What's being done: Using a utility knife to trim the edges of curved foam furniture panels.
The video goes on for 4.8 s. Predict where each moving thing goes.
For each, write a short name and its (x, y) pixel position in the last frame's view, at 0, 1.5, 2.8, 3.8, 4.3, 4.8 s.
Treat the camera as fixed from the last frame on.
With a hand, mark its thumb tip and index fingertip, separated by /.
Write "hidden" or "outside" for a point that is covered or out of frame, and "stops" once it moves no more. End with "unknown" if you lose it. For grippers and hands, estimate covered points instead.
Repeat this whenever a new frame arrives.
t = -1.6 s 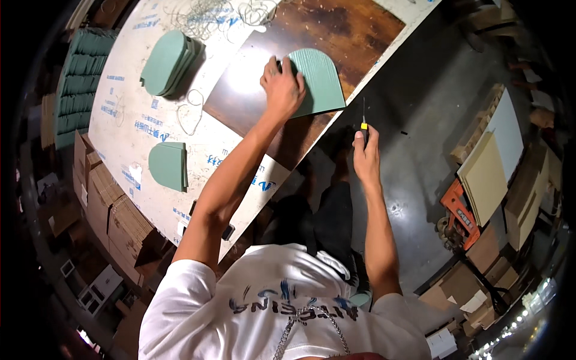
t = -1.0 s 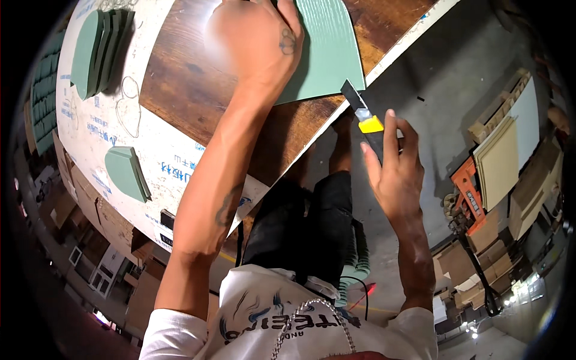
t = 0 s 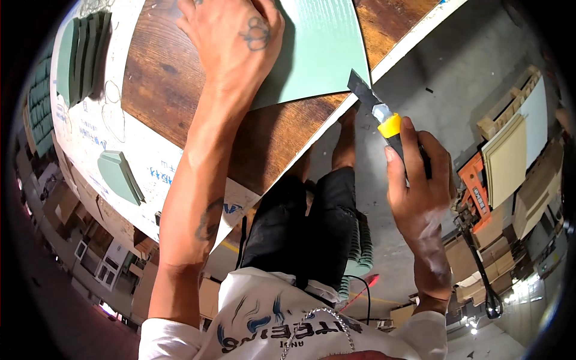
green arch-shaped foam panel: (306, 45) (295, 28) (262, 35) (261, 47) stops
yellow and black utility knife: (390, 126) outside (376, 17) (392, 52) (383, 32) outside
left hand: outside outside (231, 23)/(200, 13) (223, 32)/(174, 36) (221, 35)/(185, 30) (226, 43)/(188, 29)
right hand: (389, 153)/(405, 120) outside (390, 44)/outside (402, 79)/(396, 34) (399, 61)/(384, 13) outside

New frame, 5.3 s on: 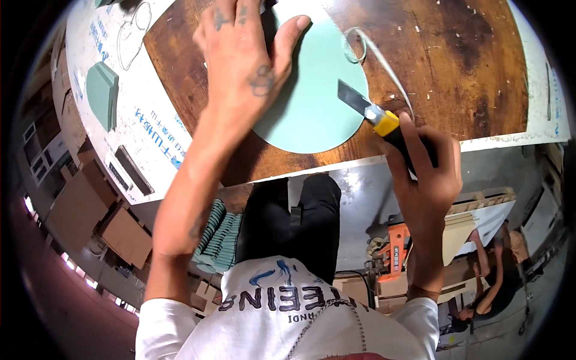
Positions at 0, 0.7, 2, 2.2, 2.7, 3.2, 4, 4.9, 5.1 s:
green arch-shaped foam panel: (297, 76) (295, 71) (304, 77) (341, 137) (309, 26) (321, 29) (318, 30) (309, 58) (308, 54)
yellow and black utility knife: (386, 124) (389, 114) (448, 150) (379, 205) (412, 176) (367, 134) (393, 57) (397, 98) (399, 76)
left hand: (294, 22)/outside (280, 26)/(269, 1) (294, 45)/(317, 1) (348, 155)/(343, 82) outside outside outside (322, 21)/outside (318, 20)/outside
right hand: (383, 148)/(396, 116) (388, 139)/(402, 103) (412, 156)/(418, 153) (358, 190)/(369, 189) (384, 199)/(397, 169) (363, 165)/(385, 140) (390, 87)/(412, 58) (385, 124)/(416, 99) (392, 101)/(415, 74)

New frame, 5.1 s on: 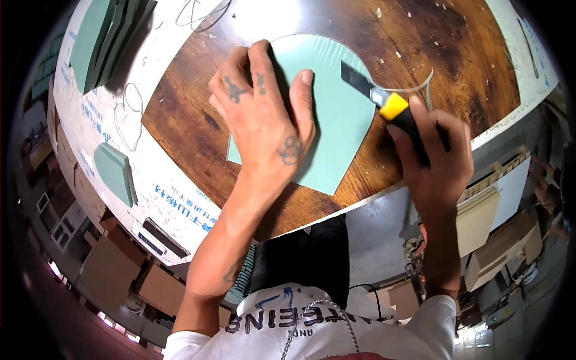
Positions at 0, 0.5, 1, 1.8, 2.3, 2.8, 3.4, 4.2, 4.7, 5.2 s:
green arch-shaped foam panel: (308, 112) (304, 127) (302, 123) (301, 116) (293, 115) (300, 111) (370, 181) hidden hidden outside
yellow and black utility knife: (393, 107) (401, 155) (396, 117) (397, 144) (348, 67) (384, 47) (409, 199) hidden hidden hidden
left hand: (307, 75)/(270, 45) (352, 92)/(326, 43) (313, 86)/(288, 58) (274, 84)/(242, 65) (270, 89)/(235, 69) (295, 79)/(279, 44) (329, 173)/(303, 151) unknown
right hand: (393, 132)/(408, 102) (398, 177)/(413, 148) (396, 138)/(410, 106) (399, 165)/(413, 135) (365, 86)/(360, 51) (378, 76)/(400, 59) (392, 187)/(405, 186) unknown

